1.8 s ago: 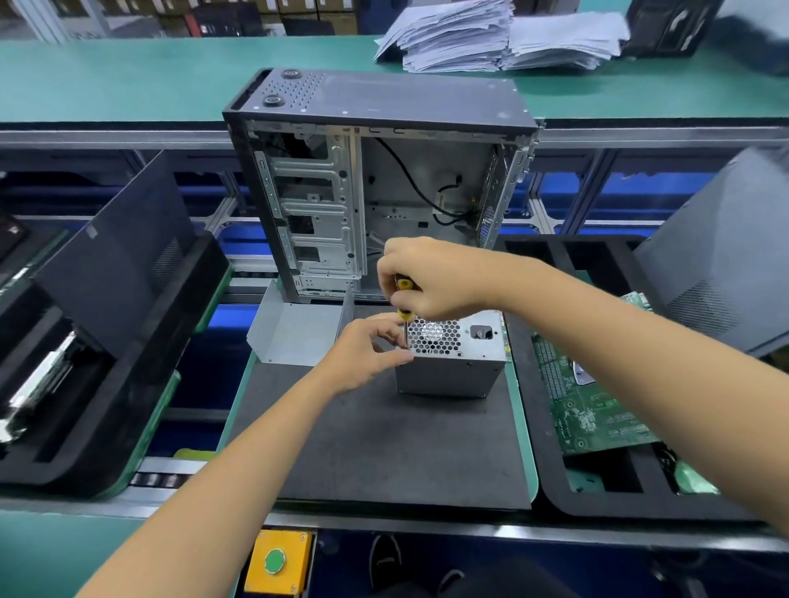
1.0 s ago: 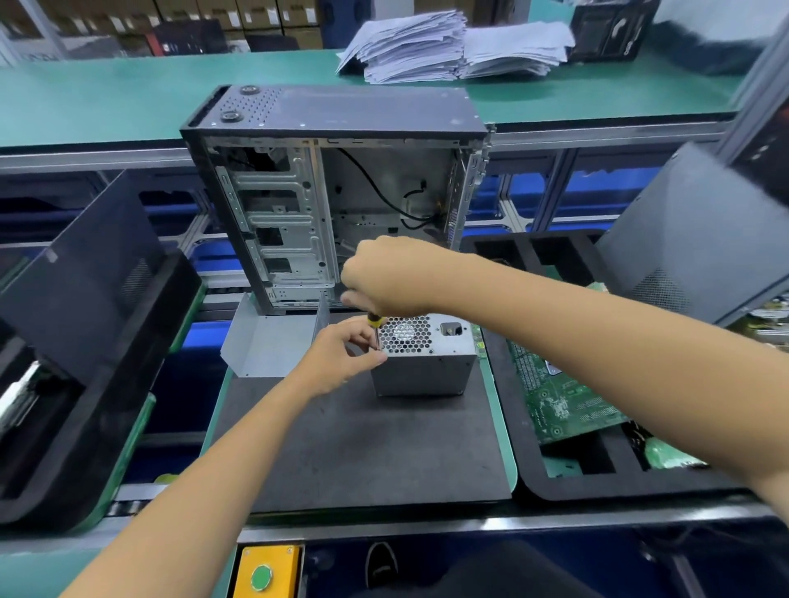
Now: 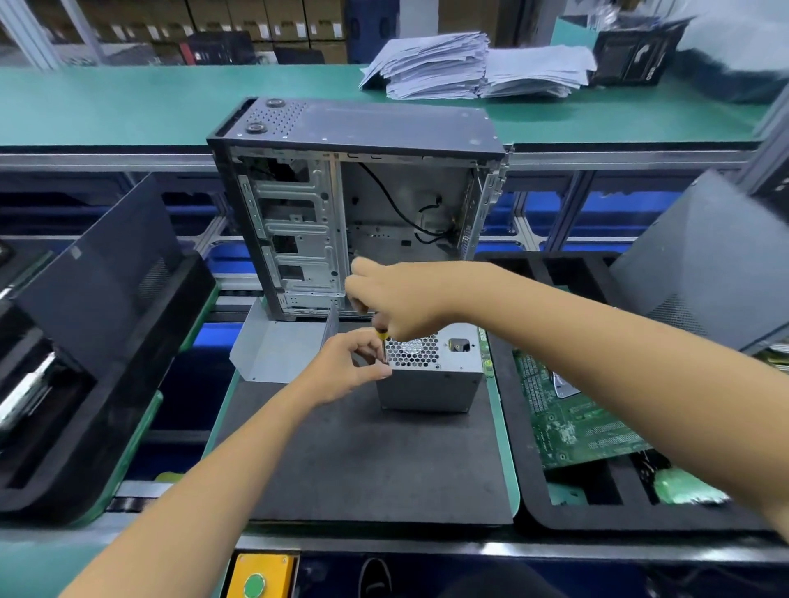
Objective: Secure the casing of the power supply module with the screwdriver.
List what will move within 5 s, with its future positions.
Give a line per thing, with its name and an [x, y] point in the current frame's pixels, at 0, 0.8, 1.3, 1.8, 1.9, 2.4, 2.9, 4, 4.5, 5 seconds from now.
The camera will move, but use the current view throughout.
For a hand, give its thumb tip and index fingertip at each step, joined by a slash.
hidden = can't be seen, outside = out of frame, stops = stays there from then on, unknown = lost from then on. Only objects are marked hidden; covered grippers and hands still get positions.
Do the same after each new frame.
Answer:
yellow and black screwdriver: [382, 332] [382, 331] [380, 332] [383, 331] [384, 329] [377, 321] [442, 270] [563, 367] [572, 400] [580, 419]
green motherboard: [571, 401] [571, 401] [571, 401] [571, 401] [571, 401] [571, 401] [571, 401] [571, 401] [574, 386] [579, 374]
left hand: [390, 368]/[381, 363] [389, 368]/[380, 361] [389, 369]/[380, 363] [390, 369]/[378, 364] [390, 369]/[378, 365] [389, 369]/[386, 354] [394, 365]/[396, 346] [520, 332]/[527, 337] [531, 395]/[527, 392] [570, 464]/[568, 467]
right hand: [370, 319]/[373, 311] [379, 318]/[378, 315] [374, 309]/[388, 311] [373, 300]/[392, 305] [370, 293]/[393, 297] [363, 310]/[380, 305] [420, 229]/[443, 238] [548, 339]/[553, 337] [556, 387]/[553, 392] [548, 396]/[547, 405]

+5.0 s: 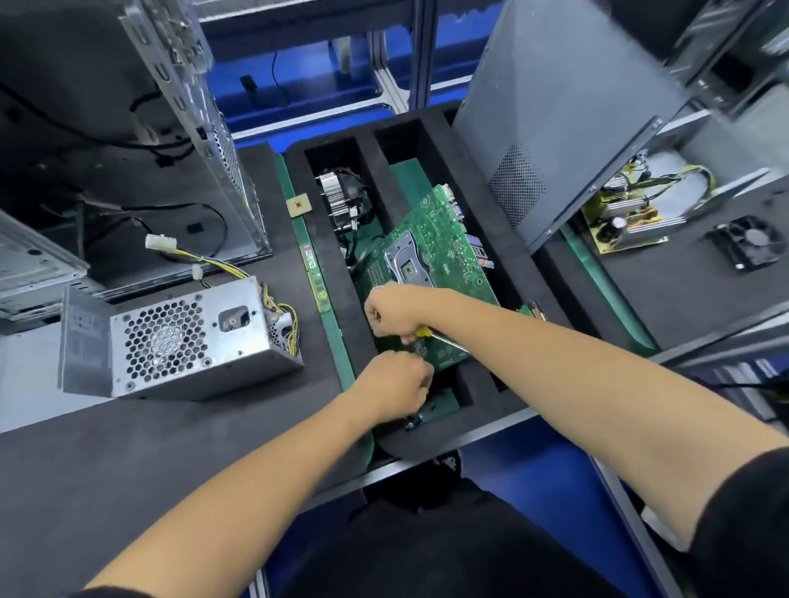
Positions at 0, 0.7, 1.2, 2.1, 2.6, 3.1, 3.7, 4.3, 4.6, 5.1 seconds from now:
yellow and black screwdriver: [424, 332] hidden hidden hidden hidden [86, 93] [17, 231] [33, 241] [36, 245] [76, 318]
grey metal power supply module: [200, 343] [200, 343] [200, 343] [200, 343] [200, 343] [200, 343] [200, 343] [200, 343] [200, 343] [217, 359]
green motherboard: [425, 274] [423, 276] [421, 268] [418, 263] [410, 289] stops
left hand: [421, 382]/[422, 383] [424, 390]/[425, 396] [425, 380]/[439, 365] [428, 393]/[428, 392] [372, 293]/[373, 295] [169, 235]/[180, 242] [109, 313]/[109, 311] [111, 320]/[117, 308] [112, 321]/[126, 308] [180, 355]/[189, 348]
right hand: [387, 318]/[388, 328] [401, 320]/[407, 323] [399, 315]/[405, 318] [402, 312]/[407, 314] [333, 233]/[347, 238] [66, 111]/[74, 98] outside outside outside [13, 281]/[18, 268]

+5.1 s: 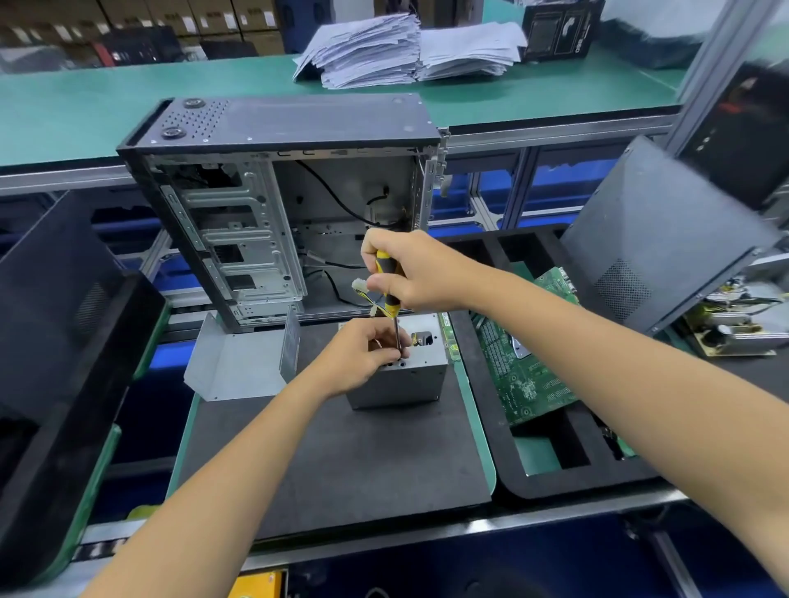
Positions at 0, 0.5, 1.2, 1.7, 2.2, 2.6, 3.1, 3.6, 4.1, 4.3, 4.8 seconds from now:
yellow and black screwdriver: [391, 301] [394, 317] [396, 320] [403, 321] [398, 332] [398, 332] [397, 333] [397, 333] [394, 322] [399, 328] [398, 328]
left hand: [393, 352]/[407, 346] [399, 361]/[402, 356] [405, 364]/[398, 362] [400, 366]/[400, 360] [398, 363]/[397, 361] [397, 363]/[396, 360] [398, 363]/[399, 359] [397, 362]/[393, 356] [395, 362]/[396, 356] [395, 364]/[396, 359] [391, 356]/[398, 353]
right hand: [370, 275]/[379, 268] [374, 303]/[383, 295] [390, 310]/[391, 299] [401, 303]/[400, 301] [367, 297]/[379, 287] [379, 291]/[385, 293] [383, 290]/[378, 284] [386, 307]/[381, 295] [394, 311]/[390, 301] [383, 289]/[400, 291] [380, 300]/[380, 288]

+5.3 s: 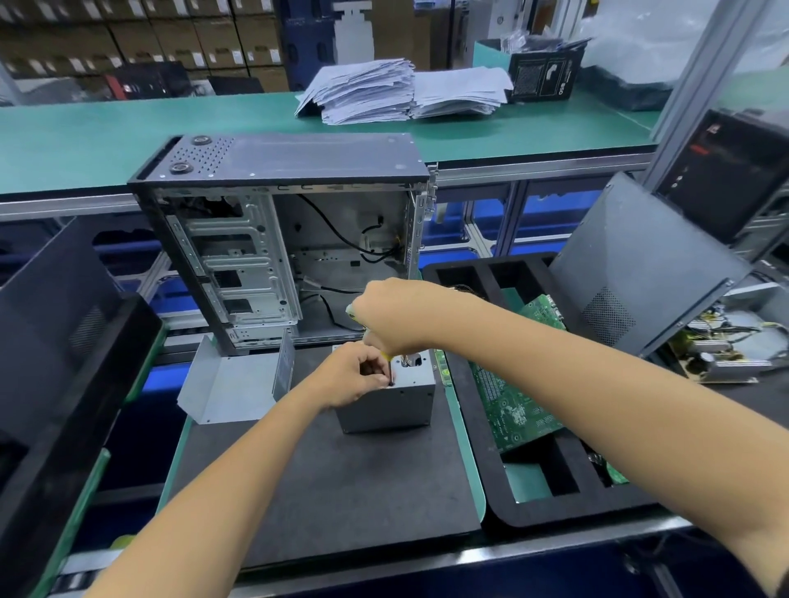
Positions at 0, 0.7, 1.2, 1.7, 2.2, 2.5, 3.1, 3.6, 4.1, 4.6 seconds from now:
yellow and black screwdriver: [388, 358] [409, 280] [423, 344] [412, 413] [398, 377] [391, 332] [403, 321] [401, 322] [378, 343] [381, 358]
grey metal power supply module: [388, 392] [388, 388] [384, 401] [392, 445] [392, 443] [386, 439] stops
left hand: [385, 380]/[388, 382] [395, 385]/[395, 374] [395, 407]/[382, 384] [404, 464]/[391, 423] [399, 487]/[384, 456] [377, 359]/[364, 369] [387, 379]/[380, 366] [371, 376]/[369, 374] [321, 393]/[332, 397] [322, 401]/[328, 399]
right hand: [368, 329]/[375, 320] [397, 285]/[414, 283] [419, 374]/[437, 354] [437, 443]/[426, 421] [411, 403]/[422, 394] [397, 343]/[408, 337] [403, 331]/[410, 328] [399, 331]/[407, 330] [391, 344]/[392, 341] [391, 354]/[389, 352]

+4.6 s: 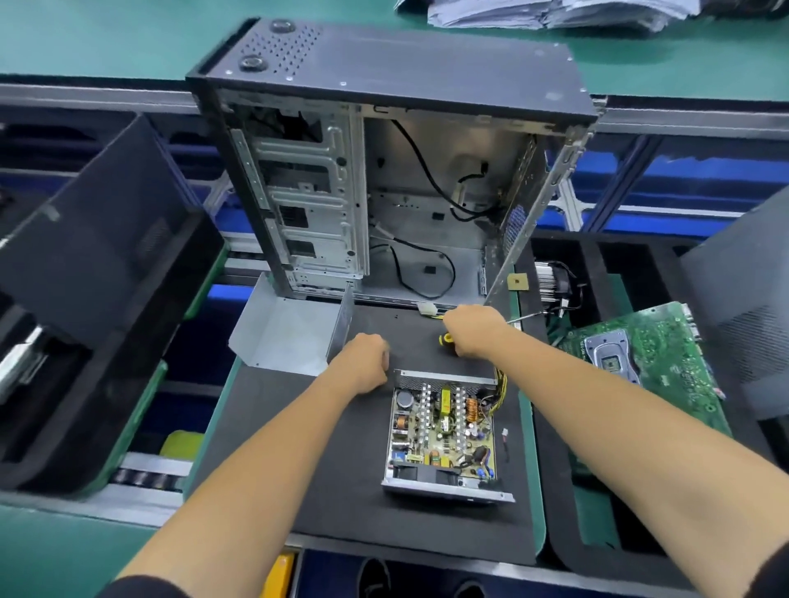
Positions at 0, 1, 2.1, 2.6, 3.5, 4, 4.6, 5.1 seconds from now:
yellow and black screwdriver: [450, 338] [384, 317] [433, 347] [502, 285] [545, 358] [552, 363] [540, 354] [539, 357]
grey metal power supply module: [445, 436] [445, 436] [448, 441] [454, 374] [452, 360] [455, 360] [453, 353] [453, 354]
left hand: [376, 373]/[383, 373] [361, 358]/[364, 357] [434, 499]/[443, 459] [442, 348]/[459, 346] [475, 354]/[481, 316] [475, 355]/[482, 317] [360, 378]/[363, 370] [357, 379]/[356, 375]
right hand: [462, 336]/[460, 334] [387, 340]/[396, 333] [426, 366]/[449, 360] [499, 301]/[525, 299] [483, 346]/[497, 336] [495, 351]/[504, 338] [495, 329]/[505, 336] [495, 329]/[503, 326]

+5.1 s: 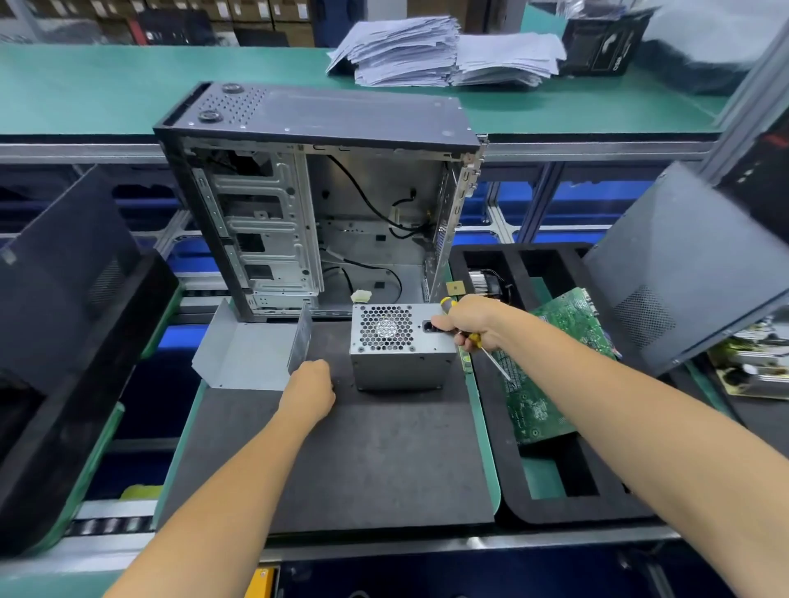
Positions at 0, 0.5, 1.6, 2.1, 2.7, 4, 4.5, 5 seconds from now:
yellow and black screwdriver: [473, 338] [483, 332] [470, 268] [471, 236] [465, 244] [466, 249] [479, 259] [470, 276]
left hand: [322, 383]/[321, 381] [431, 299]/[430, 306] [446, 307]/[443, 307] [432, 290]/[437, 279] [427, 286]/[431, 283] [441, 300]/[441, 284] [437, 320]/[441, 310] [433, 317]/[441, 316]
right hand: [436, 319]/[442, 316] [458, 323]/[454, 315] [455, 291]/[463, 289] [472, 209]/[470, 231] [464, 226]/[480, 237] [460, 228]/[480, 237] [474, 234]/[490, 243] [463, 252]/[482, 258]

